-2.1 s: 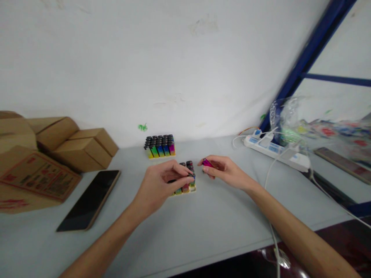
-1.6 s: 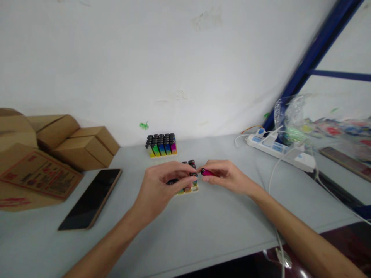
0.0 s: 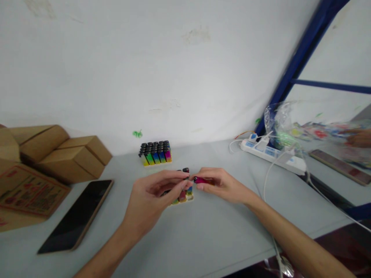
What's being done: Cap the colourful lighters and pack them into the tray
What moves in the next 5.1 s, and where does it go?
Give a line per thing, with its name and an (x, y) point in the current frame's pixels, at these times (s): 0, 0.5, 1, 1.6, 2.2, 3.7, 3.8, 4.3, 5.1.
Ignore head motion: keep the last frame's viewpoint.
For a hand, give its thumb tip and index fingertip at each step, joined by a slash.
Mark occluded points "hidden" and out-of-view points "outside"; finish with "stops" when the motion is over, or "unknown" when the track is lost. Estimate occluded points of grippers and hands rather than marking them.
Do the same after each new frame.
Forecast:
left hand: (189, 184)/(188, 177) (190, 188)/(191, 185) (192, 189)/(196, 188) (191, 189)/(193, 187) (190, 190)/(195, 189) (188, 188)/(195, 187) stops

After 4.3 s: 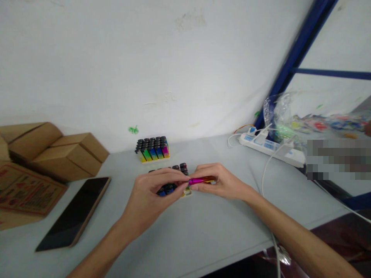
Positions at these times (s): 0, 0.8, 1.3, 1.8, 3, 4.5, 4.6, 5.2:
pink and yellow lighter: (199, 181) (199, 178) (200, 177) (199, 179) (214, 158) (232, 140) (232, 140) (203, 165)
small black lighter cap: hidden hidden hidden hidden (204, 173) (205, 165) (206, 157) (177, 166)
left hand: (186, 183)/(191, 182) (185, 182)/(190, 181) (185, 182)/(189, 178) (188, 183)/(188, 178) (210, 156)/(210, 153) (201, 164)/(206, 167) (203, 160)/(206, 161) (179, 169)/(182, 166)
right hand: (192, 190)/(183, 185) (192, 188)/(183, 182) (191, 188)/(183, 182) (191, 191)/(183, 186) (204, 164)/(200, 162) (229, 139)/(226, 136) (228, 141)/(225, 137) (201, 168)/(200, 161)

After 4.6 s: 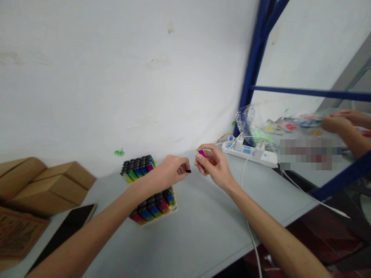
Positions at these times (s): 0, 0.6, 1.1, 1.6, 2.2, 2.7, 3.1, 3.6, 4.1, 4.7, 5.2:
pink and yellow lighter: (202, 154) (179, 180) (179, 191) (179, 195) (176, 196) (175, 196) (175, 195) (175, 196) (172, 197) (175, 199) (175, 201)
small black lighter cap: (188, 171) (156, 184) (162, 190) (173, 188) (172, 187) (172, 186) (171, 185) (170, 189) (167, 191) (169, 196) (168, 199)
left hand: (186, 174)/(189, 174) (156, 188)/(159, 184) (162, 194)/(164, 187) (171, 194)/(170, 189) (171, 192)/(168, 189) (169, 191)/(167, 190) (169, 191)/(168, 191) (166, 194)/(170, 195) (162, 197)/(166, 194) (166, 202)/(165, 201) (166, 206)/(162, 206)
right hand: (197, 156)/(198, 151) (176, 184)/(177, 176) (177, 179)/(176, 182) (175, 184)/(176, 186) (173, 186)/(175, 186) (174, 186)/(176, 187) (173, 185)/(176, 188) (170, 185)/(177, 190) (169, 188)/(173, 192) (170, 194)/(168, 198) (169, 197)/(177, 198)

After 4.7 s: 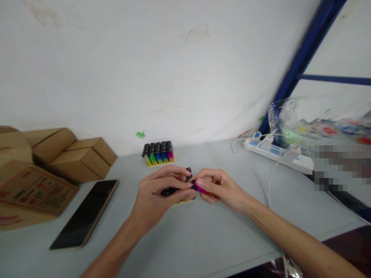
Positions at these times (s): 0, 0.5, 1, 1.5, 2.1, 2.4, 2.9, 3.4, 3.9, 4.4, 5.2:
pink and yellow lighter: (201, 188) (201, 191) (202, 188) (200, 176) (202, 172) (202, 172) (203, 172) (203, 173) (212, 158) (214, 160) (196, 195)
small black lighter cap: (194, 184) (193, 187) (194, 182) (196, 173) (197, 171) (197, 170) (197, 170) (197, 171) (208, 157) (209, 155) (195, 188)
left hand: (193, 190)/(193, 189) (194, 194)/(192, 193) (193, 189)/(194, 188) (194, 184)/(198, 176) (193, 183)/(200, 176) (194, 182)/(200, 175) (194, 183)/(200, 174) (190, 183)/(200, 172) (172, 170)/(178, 168) (156, 175)/(160, 171) (154, 179)/(156, 178)
right hand: (197, 182)/(192, 185) (197, 185)/(202, 188) (199, 184)/(201, 186) (199, 177)/(193, 170) (199, 176)/(195, 170) (198, 177)/(194, 170) (198, 177)/(196, 170) (197, 177)/(195, 170) (211, 157)/(208, 157) (211, 157)/(207, 154) (197, 199)/(193, 192)

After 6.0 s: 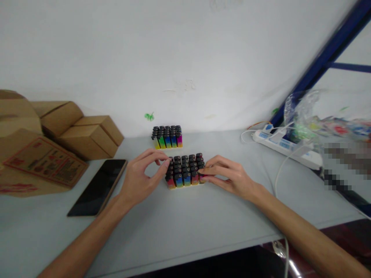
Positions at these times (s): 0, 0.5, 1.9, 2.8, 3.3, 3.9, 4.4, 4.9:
pink and yellow lighter: (202, 177) (203, 176) (191, 167) (184, 158) (202, 167) stops
small black lighter cap: (201, 171) (202, 170) (190, 161) (183, 152) (202, 162) stops
yellow tray of red and blue lighters: (185, 171) (185, 171) (176, 163) (169, 155) (187, 164) stops
yellow tray of green and blue lighters: (168, 137) (168, 137) (168, 137) (169, 135) (186, 142) stops
left hand: (168, 162)/(169, 163) (168, 162)/(169, 164) (166, 177)/(158, 141) unknown
right hand: (207, 182)/(198, 174) (207, 181)/(200, 173) (190, 178)/(192, 142) (181, 168)/(177, 145) (198, 177)/(195, 150) stops

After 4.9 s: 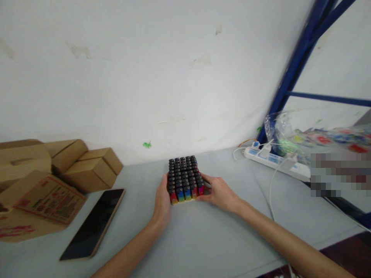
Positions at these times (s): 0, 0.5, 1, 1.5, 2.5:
left hand: (167, 173)/(176, 171) (164, 167)/(174, 164) (166, 165)/(173, 162) (163, 172)/(163, 165) (178, 204)/(170, 171)
right hand: (196, 198)/(191, 174) (211, 156)/(200, 157) (203, 155)/(191, 157) (201, 156)/(197, 153) (199, 202)/(197, 161)

